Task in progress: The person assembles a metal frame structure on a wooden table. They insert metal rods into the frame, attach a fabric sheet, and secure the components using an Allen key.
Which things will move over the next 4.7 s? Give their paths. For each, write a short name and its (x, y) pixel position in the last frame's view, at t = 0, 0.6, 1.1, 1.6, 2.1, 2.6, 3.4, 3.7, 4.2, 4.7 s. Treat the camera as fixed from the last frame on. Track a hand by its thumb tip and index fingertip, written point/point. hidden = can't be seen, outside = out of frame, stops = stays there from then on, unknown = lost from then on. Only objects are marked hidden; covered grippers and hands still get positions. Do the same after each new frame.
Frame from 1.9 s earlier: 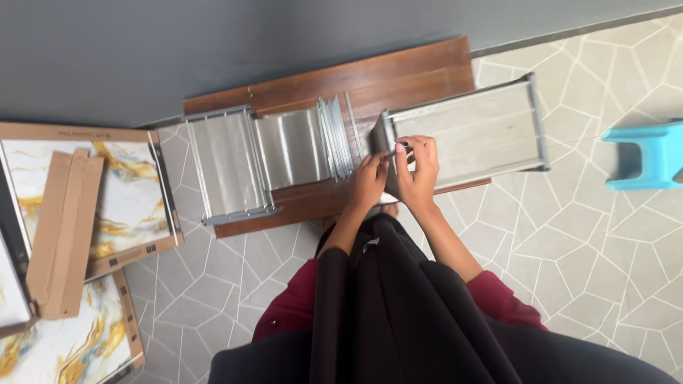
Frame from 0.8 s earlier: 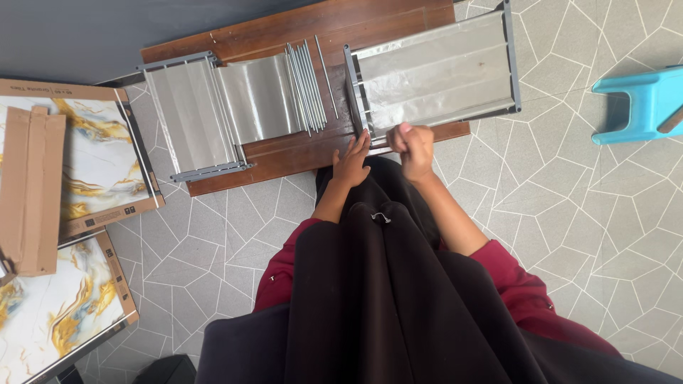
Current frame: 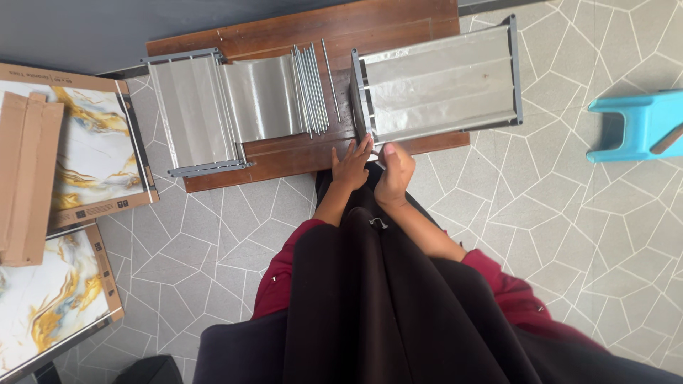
left hand: (365, 172)/(371, 139) (361, 170)/(371, 137) (353, 170)/(371, 141) (359, 168)/(371, 144) (369, 172)/(375, 146) (318, 146)/(321, 135) (301, 139)/(301, 136) (301, 141)/(301, 137) (297, 145)/(297, 127) (308, 122)/(306, 120)
right hand: (391, 146)/(387, 166) (388, 148)/(382, 163) (387, 161)/(390, 167) (371, 157)/(387, 175) (376, 155)/(392, 165) (268, 148)/(271, 142) (309, 142)/(313, 141) (312, 148)/(320, 144) (310, 133)/(315, 134) (281, 103)/(284, 103)

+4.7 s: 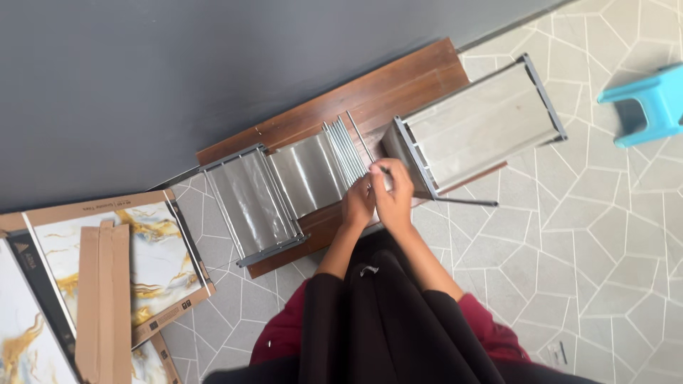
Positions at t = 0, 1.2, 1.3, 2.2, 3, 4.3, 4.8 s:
gray metal rod: (374, 178) (610, 128) (625, 122) (651, 105) (641, 110) (651, 115) (660, 109)
left hand: (377, 180)/(373, 178) (584, 150)/(576, 143) (594, 150)/(585, 141) (550, 159)/(555, 127) (550, 162)/(559, 129) (554, 167)/(558, 132) (558, 167)/(558, 134)
right hand: (372, 170)/(374, 169) (627, 95)/(618, 130) (651, 88)/(637, 127) (680, 71)/(679, 104) (668, 93)/(649, 118) (681, 98)/(680, 126) (675, 106)/(671, 114)

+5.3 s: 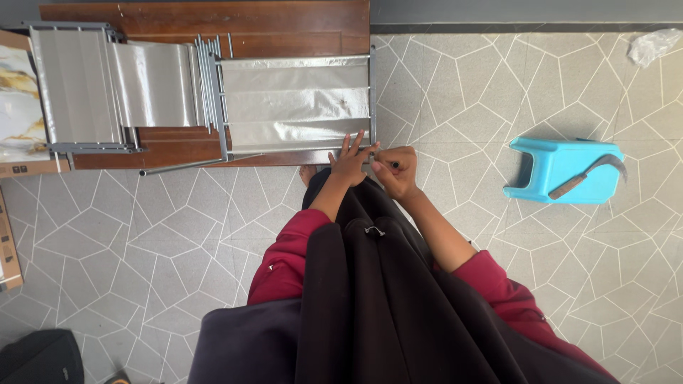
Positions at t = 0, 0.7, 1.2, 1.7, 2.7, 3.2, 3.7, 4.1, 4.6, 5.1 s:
gray metal rod: (231, 47) (231, 47) (231, 47) (231, 47) (231, 47) (182, 73) outside (0, 176) (104, 339) (263, 233)
left hand: (363, 175)/(379, 144) (365, 166)/(364, 158) (260, 175)/(251, 166) (139, 164)/(148, 163) (211, 121)/(211, 119) (202, 119)/(203, 115) (166, 120)/(168, 105) (195, 162)/(197, 158) (252, 230)/(253, 224) (321, 183)/(319, 178)
right hand: (375, 163)/(396, 173) (343, 161)/(353, 160) (185, 197)/(195, 195) (134, 163)/(145, 167) (245, 123)/(258, 122) (232, 118)/(237, 121) (130, 103)/(138, 99) (132, 148)/(142, 143) (201, 253)/(206, 244) (293, 195)/(302, 191)

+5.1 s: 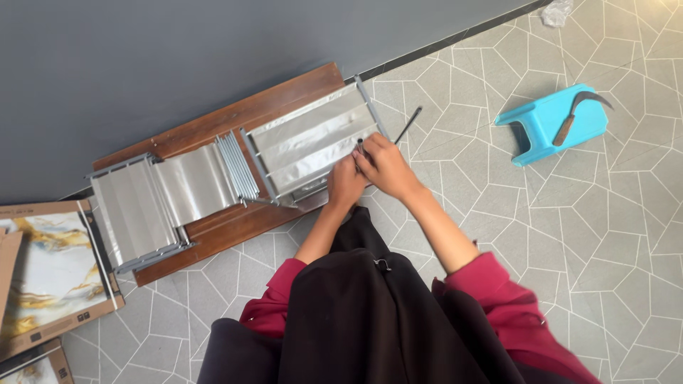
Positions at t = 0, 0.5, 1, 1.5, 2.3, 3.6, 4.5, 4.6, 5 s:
gray metal rod: (360, 149) (379, 43) (394, 31) (377, 30) (368, 40) (368, 44) (373, 52) (373, 52) (374, 40)
left hand: (367, 159)/(362, 160) (371, 82)/(364, 68) (387, 107)/(365, 87) (378, 122)/(367, 90) (383, 126)/(363, 86) (383, 129)/(361, 94) (384, 128)/(362, 95) (385, 128)/(363, 94) (384, 101)/(374, 95)
right hand: (356, 155)/(361, 153) (377, 37)/(378, 39) (393, 31)/(392, 33) (375, 33)/(374, 34) (380, 21)/(386, 43) (362, 30)/(372, 43) (369, 36)/(382, 40) (369, 35)/(382, 39) (365, 21)/(368, 18)

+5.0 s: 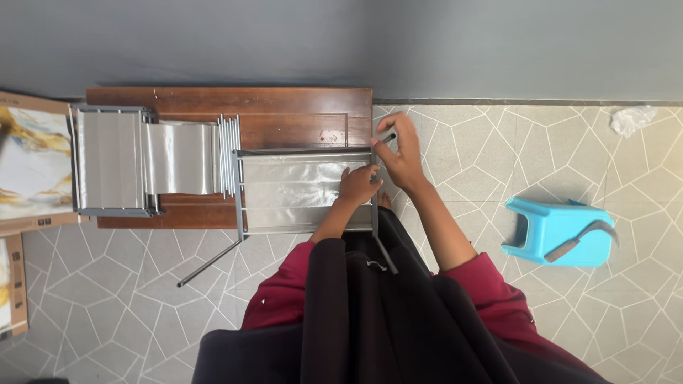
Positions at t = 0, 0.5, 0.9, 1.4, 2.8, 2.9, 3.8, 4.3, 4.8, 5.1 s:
gray metal rod: (386, 140) (379, 113) stops
gray metal rod: hidden hidden hidden hidden (245, 151) (245, 151) (170, 160) (174, 154) (221, 123) (226, 120)
left hand: (382, 183)/(377, 168) (363, 195)/(356, 174) (310, 216)/(309, 210) (230, 268)/(229, 259) (223, 202)/(223, 194) (222, 202)/(223, 194) (181, 185)/(173, 162) (202, 166)/(199, 161) (249, 179)/(242, 163) (263, 187)/(248, 158)
right hand: (372, 139)/(379, 134) (312, 191)/(319, 190) (294, 222)/(302, 220) (203, 274)/(213, 275) (245, 192)/(253, 192) (245, 192)/(253, 192) (140, 171)/(151, 175) (108, 165)/(110, 159) (195, 112)/(206, 116) (204, 109)/(215, 114)

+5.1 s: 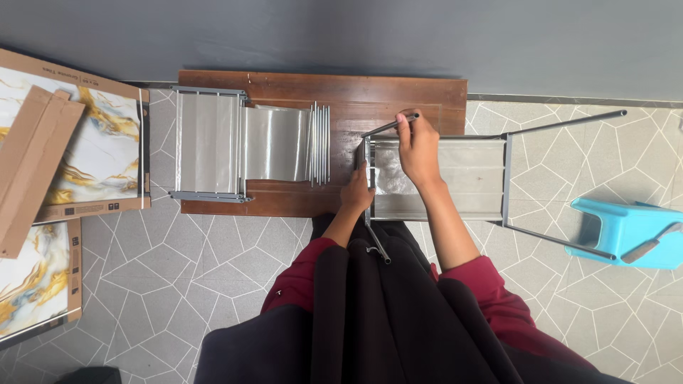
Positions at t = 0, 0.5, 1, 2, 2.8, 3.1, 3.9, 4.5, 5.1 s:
gray metal rod: (391, 125) (388, 121) (375, 121) (368, 131) (364, 133) (364, 132) (366, 132) (348, 122) (349, 112)
left hand: (374, 190)/(362, 160) (365, 191)/(359, 154) (362, 193)/(362, 153) (366, 196)/(366, 155) (363, 192)/(363, 155) (363, 192)/(363, 153) (361, 193)/(360, 154) (346, 168)/(342, 161) (279, 195)/(274, 188)
right hand: (399, 114)/(401, 119) (397, 112)/(398, 116) (378, 110)/(374, 123) (366, 121)/(379, 138) (353, 127)/(374, 142) (358, 123)/(371, 138) (354, 122)/(373, 137) (321, 130)/(325, 125) (235, 196)/(243, 195)

